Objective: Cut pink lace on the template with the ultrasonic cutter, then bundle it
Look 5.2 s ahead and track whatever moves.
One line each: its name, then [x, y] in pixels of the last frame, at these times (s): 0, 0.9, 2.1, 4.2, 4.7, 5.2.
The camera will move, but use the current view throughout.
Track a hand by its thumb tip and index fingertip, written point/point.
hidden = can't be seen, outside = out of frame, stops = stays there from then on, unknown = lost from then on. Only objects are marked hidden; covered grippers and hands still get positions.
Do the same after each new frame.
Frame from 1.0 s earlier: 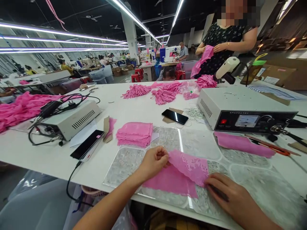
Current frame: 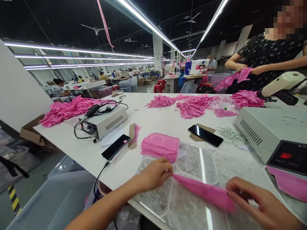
pink lace piece: [204, 191] [161, 142] hidden hidden hidden hidden
stack of pink lace pieces: [160, 146] [160, 146] [162, 150] hidden [164, 157] [163, 157]
brown cardboard template: [201, 133] [201, 133] [201, 133] hidden [161, 144] [163, 143]
left hand: [170, 173]/[172, 176] [142, 153]/[145, 154] [153, 141]/[154, 143] unknown

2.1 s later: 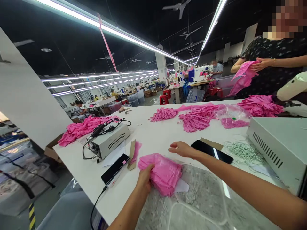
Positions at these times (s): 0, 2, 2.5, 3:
stack of pink lace pieces: [162, 171] hidden [163, 181] [162, 181]
brown cardboard template: [211, 144] hidden [156, 167] [159, 166]

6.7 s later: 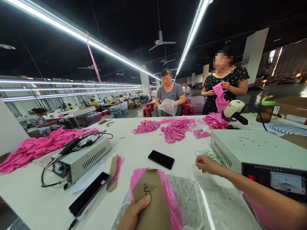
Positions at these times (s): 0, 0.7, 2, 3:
stack of pink lace pieces: [156, 199] [175, 212] [165, 228] [147, 210]
brown cardboard template: [152, 201] [171, 215] outside [146, 210]
pale rubber band: [198, 172] hidden [168, 227] [142, 188]
pale rubber band: [190, 171] [190, 171] [190, 171] [183, 172]
left hand: [149, 196]/[151, 190] outside/[179, 219] [165, 229]/[169, 215] [142, 193]/[143, 186]
right hand: [191, 162]/[192, 161] [179, 211]/[189, 211] outside [179, 173]/[178, 169]

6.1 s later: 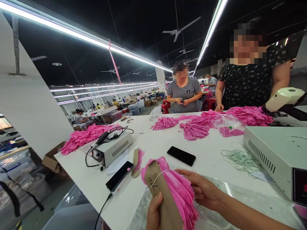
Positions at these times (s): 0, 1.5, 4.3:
stack of pink lace pieces: [173, 195] [164, 173] outside
brown cardboard template: [163, 197] [163, 169] outside
pale rubber band: [161, 174] [162, 167] outside
pale rubber band: hidden [169, 197] outside
left hand: [162, 191]/[166, 189] [167, 169]/[166, 166] outside
right hand: [181, 179]/[176, 177] [171, 187]/[154, 194] outside

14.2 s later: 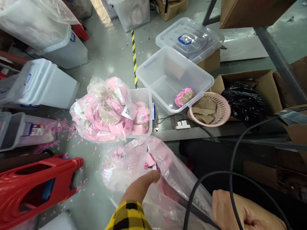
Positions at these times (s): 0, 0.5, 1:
clear plastic bag of pink lace: [153, 179] [176, 172] hidden
right hand: [227, 229]/outside [217, 158]/[211, 154] unknown

